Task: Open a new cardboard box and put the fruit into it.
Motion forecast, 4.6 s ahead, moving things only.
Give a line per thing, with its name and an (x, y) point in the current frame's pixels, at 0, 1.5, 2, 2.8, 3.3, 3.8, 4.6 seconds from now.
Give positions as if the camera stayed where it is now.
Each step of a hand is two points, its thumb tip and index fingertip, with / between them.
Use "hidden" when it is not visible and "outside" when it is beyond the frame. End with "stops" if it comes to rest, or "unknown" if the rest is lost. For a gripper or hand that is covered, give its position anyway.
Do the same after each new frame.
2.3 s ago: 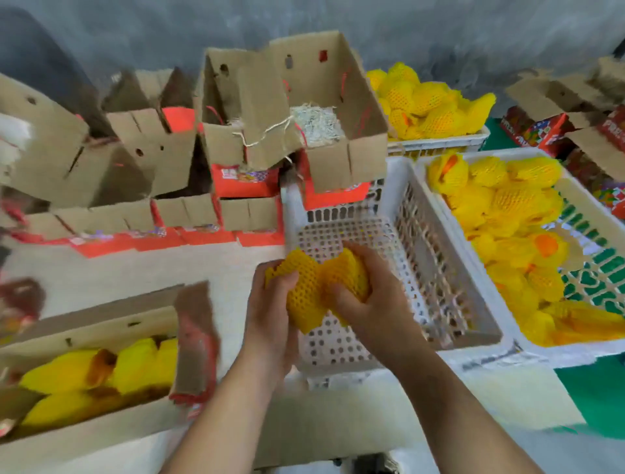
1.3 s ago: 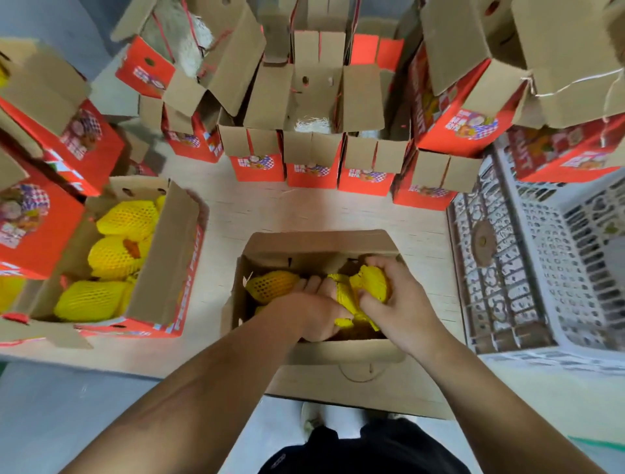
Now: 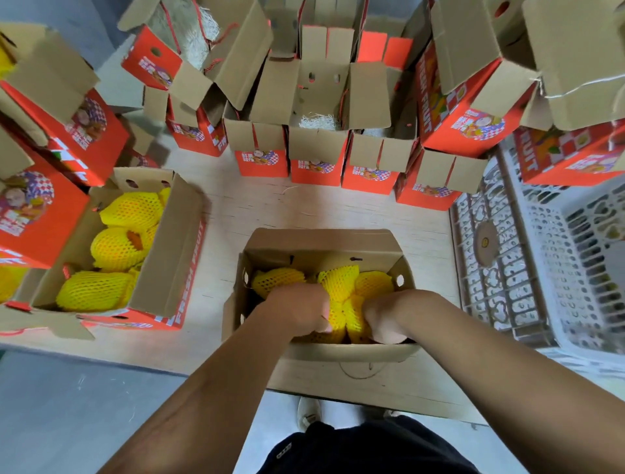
fruit in yellow foam net: hidden hidden outside outside outside outside (405, 287)
fruit in yellow foam net: hidden hidden hidden outside outside outside (446, 270)
left hand: (331, 323)/(317, 325) outside outside outside outside outside (398, 270)/(380, 247)
right hand: (384, 325)/(388, 333) outside outside outside outside outside (441, 252)/(422, 249)

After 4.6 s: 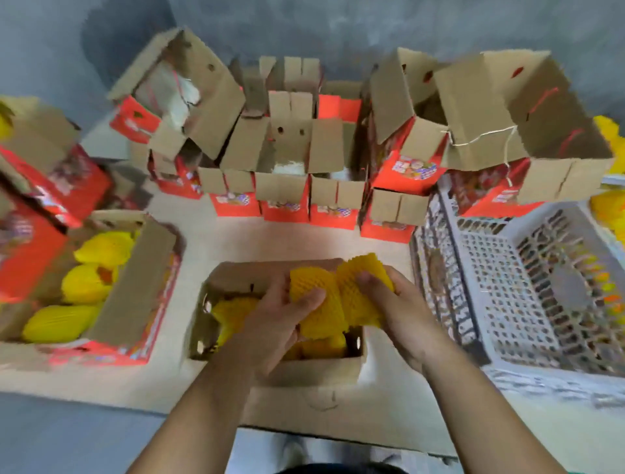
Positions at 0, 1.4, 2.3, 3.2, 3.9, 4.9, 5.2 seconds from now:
fruit in yellow foam net: (316, 301) (237, 312) (248, 325) stops
fruit in yellow foam net: (363, 288) (316, 295) (294, 322) stops
fruit in yellow foam net: hidden hidden hidden outside outside (534, 247) (421, 258)
left hand: (326, 291)/(318, 273) (255, 306)/(241, 284) (388, 277)/(395, 276) outside outside (518, 243)/(514, 249) (418, 271)/(412, 261)
right hand: (358, 272)/(354, 273) (320, 294)/(327, 281) (394, 292)/(387, 265) outside outside (536, 272)/(542, 239) (422, 269)/(439, 233)

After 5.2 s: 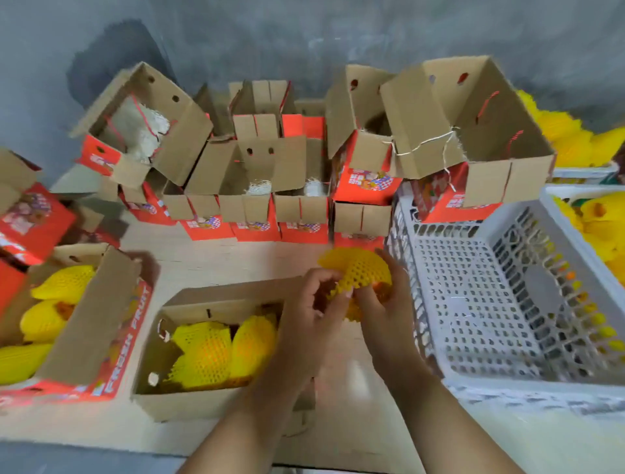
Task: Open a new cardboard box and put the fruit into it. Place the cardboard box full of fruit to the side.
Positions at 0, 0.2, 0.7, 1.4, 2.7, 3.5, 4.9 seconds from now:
red cardboard fruit box: (227, 350) (227, 350) (227, 350) (227, 350) (240, 349) (190, 326) (152, 271)
fruit in yellow foam net: (356, 274) (308, 283) (308, 329) (305, 332) (151, 224) stops
left hand: (349, 287)/(345, 277) (258, 285)/(275, 293) (212, 352)/(206, 331) (214, 358)/(191, 328) (172, 359)/(144, 326) (129, 375)/(117, 375) (154, 218)/(158, 217)
right hand: (358, 285)/(374, 246) (287, 299)/(289, 264) (271, 338)/(282, 314) (266, 359)/(273, 319) (266, 350)/(295, 313) (223, 256)/(243, 232) (203, 237)/(195, 225)

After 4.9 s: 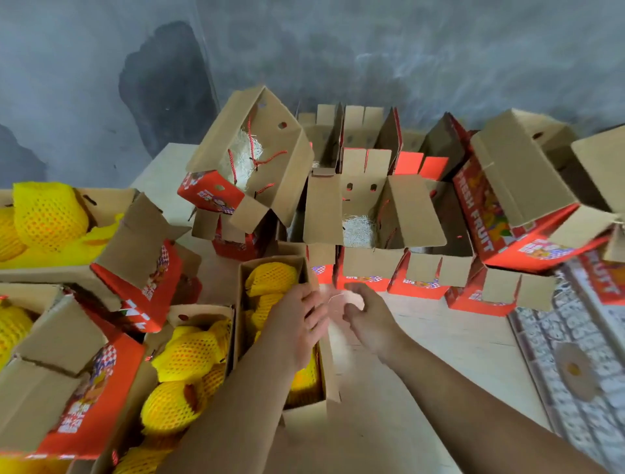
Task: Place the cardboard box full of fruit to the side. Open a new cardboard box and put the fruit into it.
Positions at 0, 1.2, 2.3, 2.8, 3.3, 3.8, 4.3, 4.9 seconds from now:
red cardboard fruit box: (369, 235) (399, 284) (494, 444) (487, 453) stops
left hand: (314, 290)/(322, 291) (378, 291)/(361, 281) (456, 453)/(434, 387) (415, 416)/(410, 370) outside outside outside outside
right hand: (352, 308)/(342, 292) (448, 309)/(442, 305) (621, 466)/(597, 391) (619, 462)/(594, 398) outside outside outside outside

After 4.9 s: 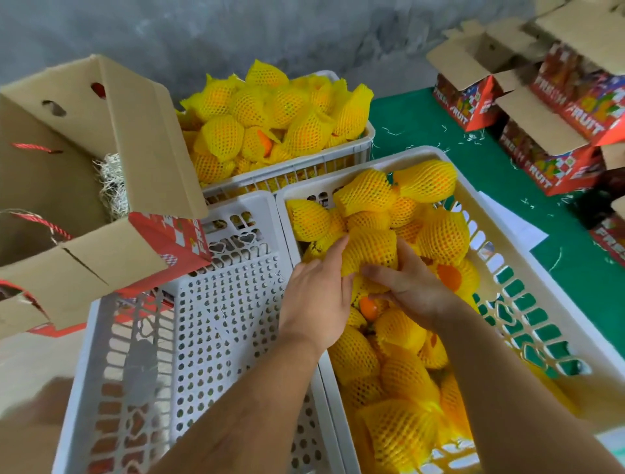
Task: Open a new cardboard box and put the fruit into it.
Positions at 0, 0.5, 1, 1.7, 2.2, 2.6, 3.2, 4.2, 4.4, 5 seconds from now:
fruit in yellow foam net: (369, 251) (365, 265) (370, 265) (370, 266) (362, 259) (227, 353) outside outside outside outside
fruit in yellow foam net: hidden hidden hidden (403, 258) (403, 261) (298, 377) outside outside outside outside
left hand: (351, 267)/(342, 229) (384, 277)/(344, 239) (386, 293)/(352, 245) (385, 293)/(350, 247) (380, 275)/(347, 247) (212, 347)/(248, 309) outside outside outside outside
right hand: (359, 263)/(367, 234) (375, 244)/(360, 225) (378, 284)/(404, 247) (372, 272)/(396, 253) (375, 271)/(397, 234) (289, 357)/(308, 342) outside outside outside outside

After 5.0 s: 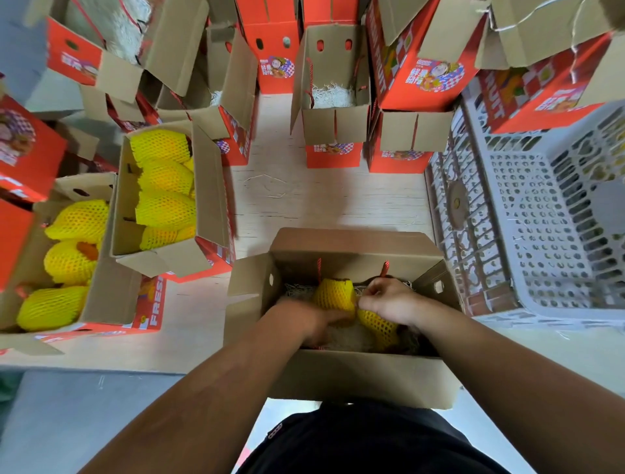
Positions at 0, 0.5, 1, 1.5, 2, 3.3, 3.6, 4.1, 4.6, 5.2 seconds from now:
fruit in yellow foam net: (333, 298) (325, 293) (303, 289) (342, 288) (408, 285) hidden hidden hidden hidden hidden
fruit in yellow foam net: (378, 320) (374, 314) (344, 302) (343, 316) (343, 316) hidden hidden hidden hidden hidden
left hand: (329, 335)/(351, 314) (326, 331)/(346, 302) (319, 322)/(317, 312) (367, 280)/(381, 282) outside outside outside outside outside outside
right hand: (354, 300)/(363, 301) (354, 304)/(360, 298) (354, 302)/(370, 284) (373, 279)/(356, 282) outside outside outside outside outside outside

